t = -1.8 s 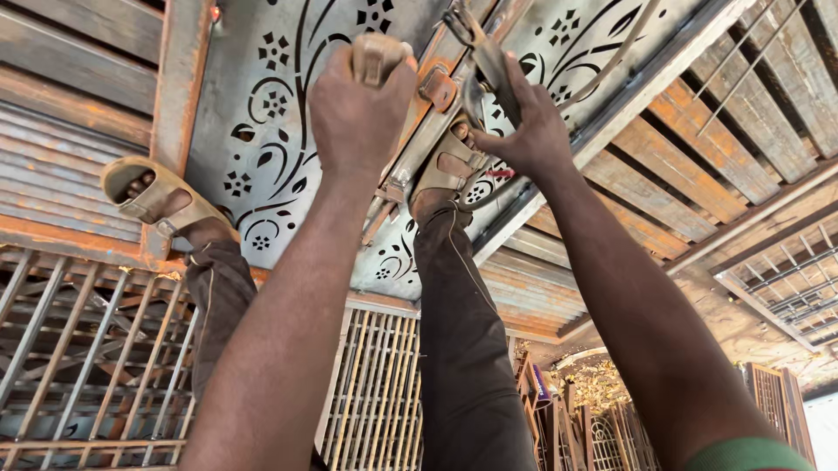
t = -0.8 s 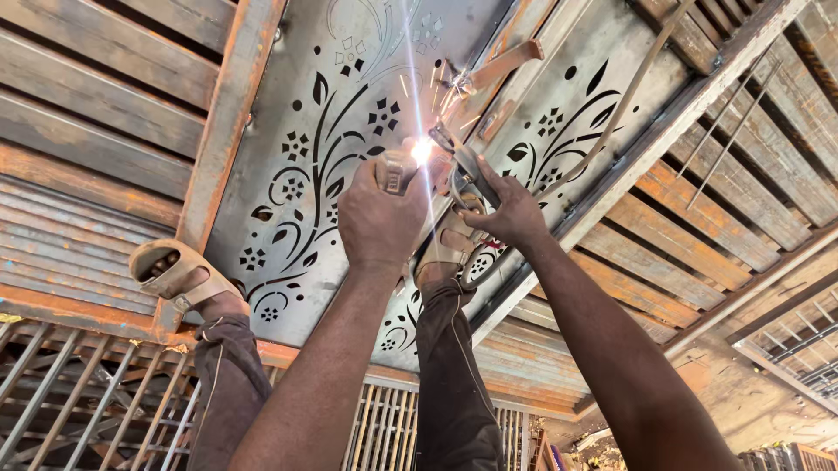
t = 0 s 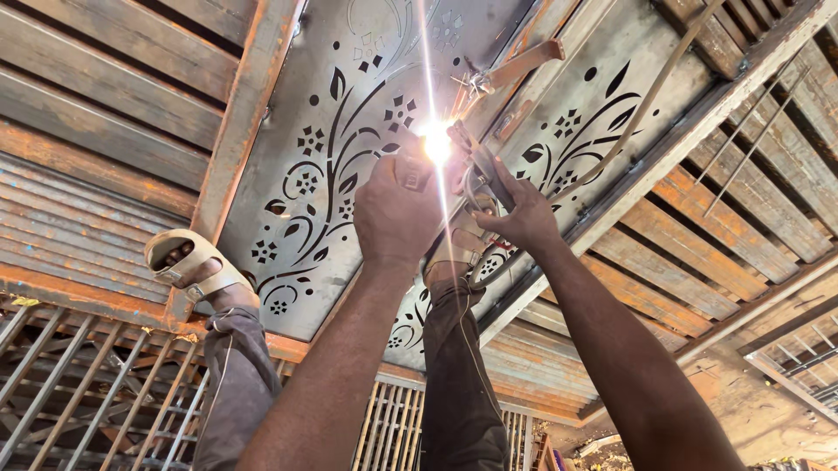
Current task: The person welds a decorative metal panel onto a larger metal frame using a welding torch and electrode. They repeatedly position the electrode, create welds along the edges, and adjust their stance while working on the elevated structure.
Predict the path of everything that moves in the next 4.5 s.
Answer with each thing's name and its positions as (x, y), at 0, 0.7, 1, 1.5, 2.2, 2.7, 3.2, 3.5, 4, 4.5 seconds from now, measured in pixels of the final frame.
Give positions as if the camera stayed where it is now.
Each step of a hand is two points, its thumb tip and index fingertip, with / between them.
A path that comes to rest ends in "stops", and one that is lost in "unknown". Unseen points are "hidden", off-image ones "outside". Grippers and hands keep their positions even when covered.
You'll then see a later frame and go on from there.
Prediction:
wooden-handled hammer: (414, 169) (411, 167) (412, 166) (412, 162) (421, 167) (436, 163) (381, 249) (358, 288) (367, 266) (369, 258)
welding electrode holder with cable: (484, 170) (482, 169) (482, 168) (480, 166) (477, 166) (483, 166) (474, 209) (464, 216) (451, 225) (451, 223)
left hand: (433, 161)/(412, 176) (429, 161)/(409, 176) (435, 162)/(410, 169) (437, 159)/(412, 169) (450, 166)/(418, 174) (464, 181)/(425, 160) (387, 284)/(371, 257) (378, 291)/(360, 284) (389, 277)/(365, 279) (395, 273)/(369, 276)
right hand: (476, 219)/(499, 154) (475, 220)/(499, 157) (474, 220)/(499, 157) (472, 219)/(497, 154) (469, 219)/(495, 158) (472, 220)/(497, 156) (468, 263)/(487, 195) (462, 262)/(472, 207) (456, 271)/(457, 206) (454, 269)/(458, 205)

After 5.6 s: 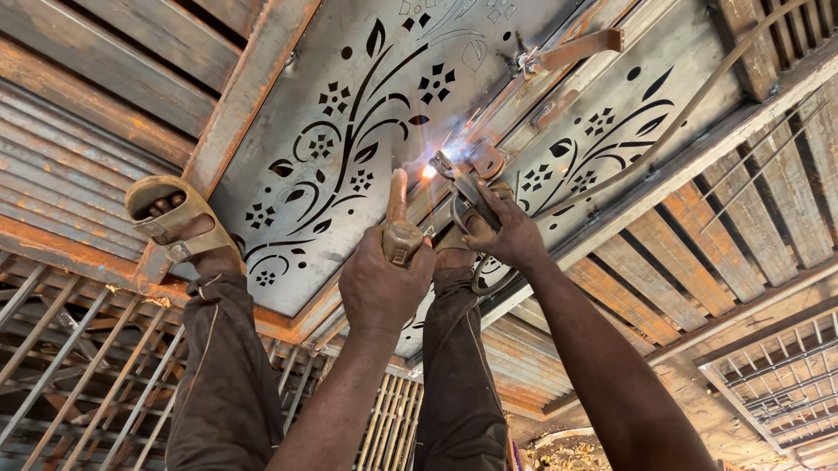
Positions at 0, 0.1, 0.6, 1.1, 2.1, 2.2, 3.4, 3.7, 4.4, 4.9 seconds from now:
wooden-handled hammer: (399, 220) (399, 220) (401, 221) (401, 222) (384, 256) (379, 266) (352, 292) stops
welding electrode holder with cable: (469, 194) (468, 194) (471, 195) (470, 193) (472, 207) (469, 211) (437, 233) stops
left hand: (427, 242)/(394, 241) (426, 243)/(395, 241) (430, 247)/(399, 244) (430, 245)/(399, 236) (405, 287)/(378, 267) (394, 301)/(370, 282) (371, 315)/(350, 309) stops
right hand: (466, 244)/(481, 179) (466, 243)/(481, 179) (464, 242)/(480, 179) (462, 240)/(479, 177) (470, 255)/(492, 188) (467, 261)/(487, 197) (453, 274)/(443, 216) stops

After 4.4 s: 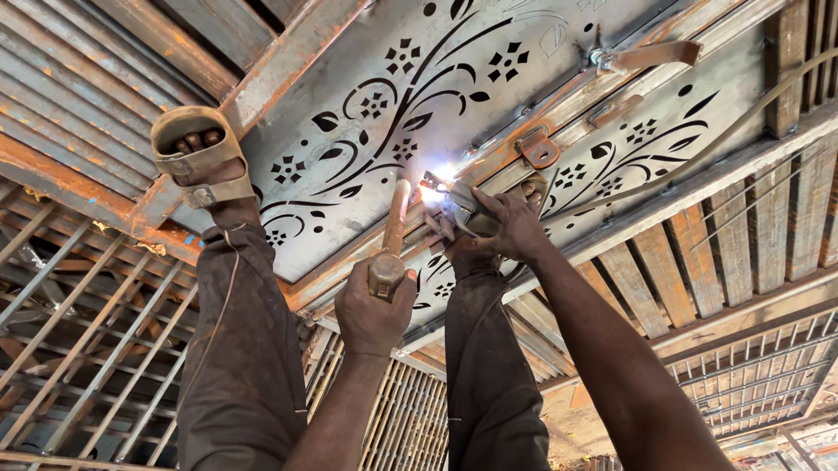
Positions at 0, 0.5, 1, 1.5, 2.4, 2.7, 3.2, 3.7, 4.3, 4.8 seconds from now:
wooden-handled hammer: (392, 243) (392, 239) (394, 238) (394, 237) (396, 237) (397, 235) (420, 241) (435, 188) (439, 73) (459, 66)
welding electrode holder with cable: (465, 203) (465, 199) (466, 198) (466, 198) (465, 200) (465, 199) (479, 212) (557, 275) (571, 399) (552, 397)
left hand: (410, 273)/(385, 262) (411, 271)/(387, 259) (414, 270)/(387, 259) (415, 273)/(390, 256) (417, 273)/(388, 251) (417, 273)/(391, 251) (429, 276)/(403, 251) (413, 279)/(422, 248) (423, 153)/(439, 127) (540, 240)/(545, 235)
right hand: (474, 248)/(475, 189) (477, 246)/(475, 186) (476, 246)/(476, 185) (476, 243)/(475, 184) (475, 245)/(476, 184) (474, 243)/(475, 183) (475, 239)/(474, 188) (572, 301)/(551, 268) (569, 423)/(558, 394) (532, 421)/(532, 389)

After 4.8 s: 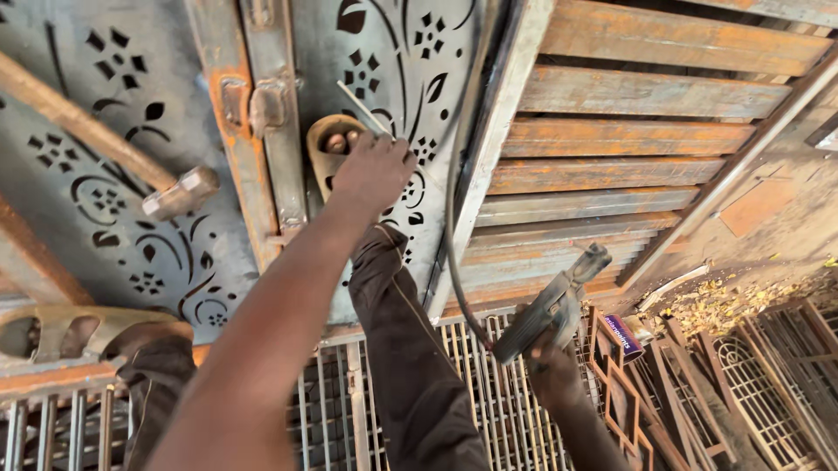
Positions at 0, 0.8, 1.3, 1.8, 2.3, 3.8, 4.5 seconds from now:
welding electrode holder with cable: (553, 307) (532, 294) (466, 230) (330, 268) (308, 262) (362, 295) (296, 292)
long welding electrode rod: (382, 128) (326, 244) (230, 273) (47, 304) (54, 306) (210, 182) (173, 125)
left hand: (396, 174)/(404, 161) (347, 240)/(346, 226) (223, 289)/(239, 277) (38, 312)/(23, 290) (9, 324)/(18, 301) outside (97, 319)/(114, 313)
right hand: (535, 351)/(528, 311) (512, 329)/(517, 296) (429, 260)/(455, 230) (324, 342)/(329, 293) (307, 330)/(316, 292) (361, 364)/(366, 299) (245, 361)/(299, 283)

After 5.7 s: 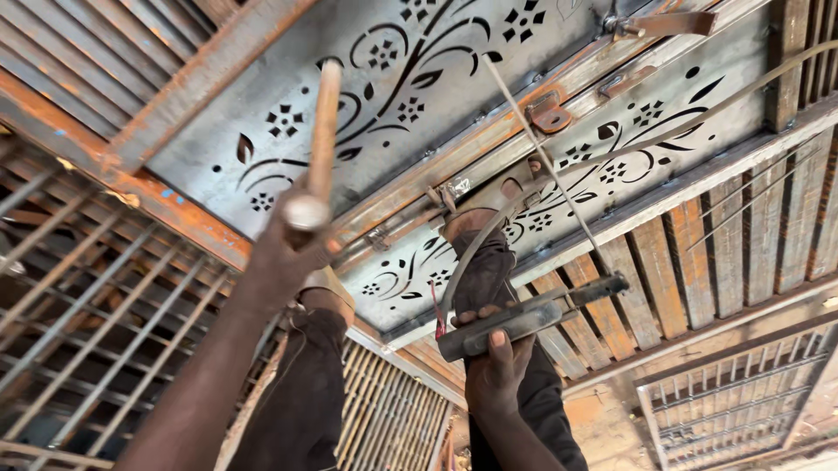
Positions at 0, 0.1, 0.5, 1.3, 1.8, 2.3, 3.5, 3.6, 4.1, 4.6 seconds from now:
wooden-handled hammer: (318, 164) (292, 167) (287, 81) (301, 65) (294, 50) (295, 51) (293, 70) (295, 61) (294, 62) (304, 68)
welding electrode holder with cable: (526, 318) (522, 319) (497, 258) (449, 209) (448, 212) (434, 187) (473, 201) (472, 206) (458, 174) (453, 202)
long welding electrode rod: (547, 164) (528, 169) (471, 115) (429, 83) (428, 75) (408, 44) (433, 74) (434, 76) (436, 37) (420, 66)
left hand: (343, 237)/(320, 190) (308, 217)/(278, 191) (297, 104)/(260, 104) (305, 91)/(259, 94) (302, 93)/(263, 98) (308, 91)/(259, 93) (318, 95)/(268, 92) (318, 95)/(271, 91) (310, 102)/(269, 109) (313, 95)/(268, 93)
right hand: (495, 334)/(507, 307) (496, 339)/(504, 305) (480, 289)/(496, 257) (448, 197)/(430, 209) (468, 196)/(439, 205) (374, 218)/(449, 179) (513, 171)/(467, 190) (500, 178)/(458, 201) (419, 197)/(440, 184) (407, 218)/(440, 201)

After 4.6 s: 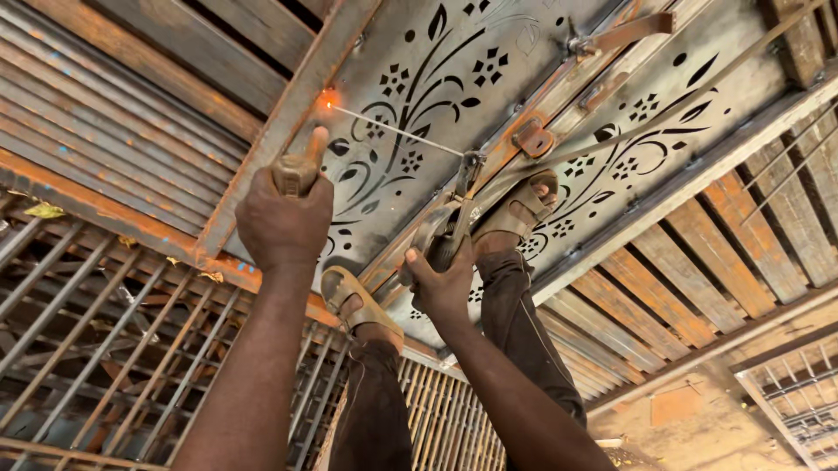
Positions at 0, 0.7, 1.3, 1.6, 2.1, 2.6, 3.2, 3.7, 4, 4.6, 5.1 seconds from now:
wooden-handled hammer: (305, 162) (297, 165) (296, 166) (295, 169) (294, 164) (313, 151) (338, 174) (328, 146) (316, 142) (332, 143) (324, 131)
welding electrode holder with cable: (445, 229) (426, 218) (430, 217) (440, 228) (441, 228) (468, 248) (521, 435) (431, 307) (404, 261) (395, 243) (392, 237)
long welding electrode rod: (398, 131) (388, 133) (392, 132) (401, 138) (405, 137) (431, 126) (431, 173) (432, 212) (401, 170) (392, 154) (394, 156)
left hand: (320, 172)/(289, 177) (316, 173)/(290, 186) (318, 175)/(292, 183) (319, 175)/(293, 188) (318, 176)/(289, 184) (319, 161)/(297, 161) (357, 175)/(321, 176) (344, 158)/(305, 147) (315, 143)/(289, 135) (336, 156)/(305, 144) (332, 150)/(305, 140)
right hand: (409, 248)/(436, 229) (391, 244)/(415, 236) (402, 236)/(420, 219) (444, 223)/(434, 234) (455, 213)/(435, 223) (481, 227)/(457, 235) (493, 448)/(505, 430) (394, 325)/(420, 305) (380, 267)/(395, 257) (374, 250)/(387, 243) (367, 248)/(383, 243)

